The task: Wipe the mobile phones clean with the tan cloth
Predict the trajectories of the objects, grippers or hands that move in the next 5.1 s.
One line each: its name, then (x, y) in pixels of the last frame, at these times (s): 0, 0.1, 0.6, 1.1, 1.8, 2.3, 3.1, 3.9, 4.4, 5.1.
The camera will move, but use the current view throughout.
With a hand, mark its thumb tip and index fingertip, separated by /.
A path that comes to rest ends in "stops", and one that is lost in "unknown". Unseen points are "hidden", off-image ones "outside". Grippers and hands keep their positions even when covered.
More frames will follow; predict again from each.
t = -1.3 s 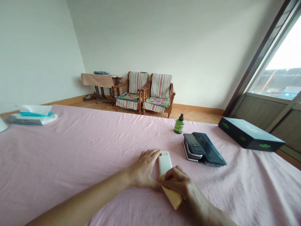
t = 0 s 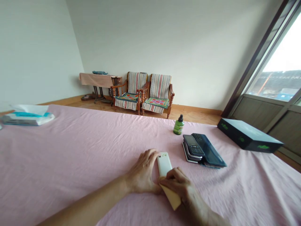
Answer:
white keypad phone: (165, 168) (165, 167) (166, 170) (165, 169) (165, 173) (166, 167) (163, 160) (163, 161) stops
tan cloth: (172, 196) (170, 193) (166, 160) (178, 197) (164, 164) (169, 191) (174, 174) (178, 174) (177, 172) (182, 190)
left hand: (163, 192)/(164, 156) (164, 193)/(163, 161) (164, 196)/(165, 164) (163, 193)/(165, 165) (165, 192)/(163, 175) (163, 187)/(160, 173) (160, 178)/(164, 149) (164, 182)/(156, 143) (160, 182)/(158, 142) (161, 185)/(157, 142)
right hand: (170, 196)/(157, 191) (169, 189)/(158, 186) (167, 157)/(160, 157) (173, 193)/(165, 190) (162, 161)/(156, 162) (168, 190)/(164, 195) (173, 167)/(171, 172) (173, 164)/(178, 175) (176, 165)/(177, 173) (182, 174)/(185, 178)

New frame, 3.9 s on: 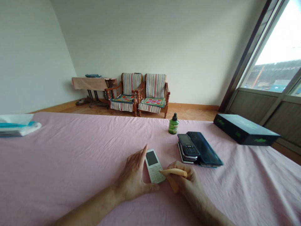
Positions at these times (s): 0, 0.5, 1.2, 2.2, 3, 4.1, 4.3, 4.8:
white keypad phone: (154, 166) (156, 168) (157, 170) (119, 145) (111, 145) (108, 152) stops
tan cloth: (174, 177) (174, 175) (182, 196) stops
black keypad phone: (188, 145) (188, 145) (188, 145) (188, 145) (188, 145) (188, 145) (188, 145) (182, 142)
left hand: (158, 189)/(148, 146) (154, 189)/(150, 145) (155, 192)/(148, 145) (121, 152)/(120, 132) (114, 151)/(108, 137) (153, 157)/(152, 144) (181, 153)/(174, 141) (189, 142)/(187, 142)
right hand: (165, 169)/(171, 181) (169, 170)/(170, 178) (176, 178)/(180, 183) (171, 174)/(165, 172) (170, 177)/(165, 185) (191, 154)/(189, 144) (189, 153)/(194, 143) (187, 156)/(187, 145)

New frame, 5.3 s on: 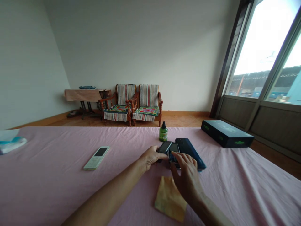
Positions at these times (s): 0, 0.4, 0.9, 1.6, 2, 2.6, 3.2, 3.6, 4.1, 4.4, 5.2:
black keypad phone: (164, 149) (116, 146) (97, 153) (98, 155) (99, 154) (90, 157) (90, 157) (90, 157) (90, 157) hidden hidden
blue and silver keypad phone: (174, 153) (174, 153) (174, 153) (174, 153) (174, 154) (172, 155) (142, 169) (114, 142) (98, 149) (100, 150) (114, 152)
left hand: (166, 151)/(166, 151) (120, 150)/(118, 150) (99, 155)/(96, 152) (101, 161)/(95, 149) (104, 158)/(94, 145) (152, 170)/(152, 163) (144, 162)/(149, 167) (120, 147)/(116, 144) (103, 152)/(97, 152) (104, 151)/(98, 150) (113, 160)/(108, 144)
right hand: (174, 163)/(171, 155) (170, 169)/(164, 163) (165, 174)/(160, 171) (172, 167)/(169, 159) (170, 161)/(175, 150) (173, 164)/(171, 154) (156, 190)/(146, 167) (162, 177)/(158, 159) (159, 179)/(153, 165) (160, 181)/(153, 170) (159, 182)/(151, 173)

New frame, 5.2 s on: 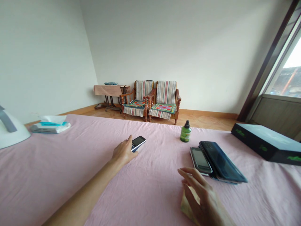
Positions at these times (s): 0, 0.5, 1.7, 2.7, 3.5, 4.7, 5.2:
left hand: (136, 151)/(131, 135) (137, 151)/(130, 136) (136, 153)/(137, 136) (136, 158)/(135, 137) (142, 158)/(135, 137) unknown
right hand: (187, 183)/(178, 172) (186, 184)/(177, 174) (186, 187)/(175, 181) (186, 188)/(175, 184) (186, 191)/(175, 188) (185, 193)/(177, 196) (186, 195)/(176, 196)

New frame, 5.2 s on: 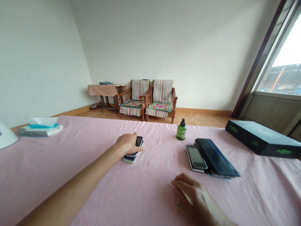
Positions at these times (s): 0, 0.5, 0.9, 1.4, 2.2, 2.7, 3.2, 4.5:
blue and silver keypad phone: (136, 146) (137, 145) (136, 146) (127, 152) stops
dark touchscreen phone: (196, 157) (196, 157) (196, 157) (192, 154) (172, 171) (160, 176) (154, 175) (136, 144)
left hand: (137, 143)/(135, 139) (138, 144)/(135, 140) (141, 144)/(136, 131) (159, 193)/(164, 180) (156, 185)/(162, 176) (162, 189)/(159, 165) (150, 185)/(155, 161) (135, 157)/(127, 134)
right hand: (182, 193)/(173, 195) (182, 193)/(173, 196) (182, 184)/(172, 183) (192, 164)/(191, 159) (177, 180)/(170, 168) (176, 186)/(164, 171) (177, 182)/(167, 172) (180, 183)/(171, 179)

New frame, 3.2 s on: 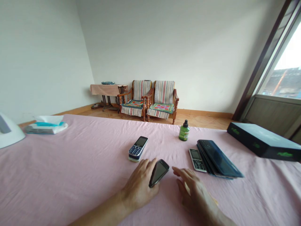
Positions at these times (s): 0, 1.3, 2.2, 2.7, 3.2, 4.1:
dark touchscreen phone: (159, 173) (141, 143) stops
left hand: (154, 183)/(159, 160) (139, 156)/(132, 133) (139, 157)/(133, 133) (138, 156)/(132, 135) (138, 155)/(133, 138) (144, 150)/(138, 133)
right hand: (180, 181)/(171, 170) (184, 181)/(175, 177) (184, 183)/(175, 179) (184, 182)/(175, 179) (184, 183)/(174, 180) (191, 168)/(184, 162)

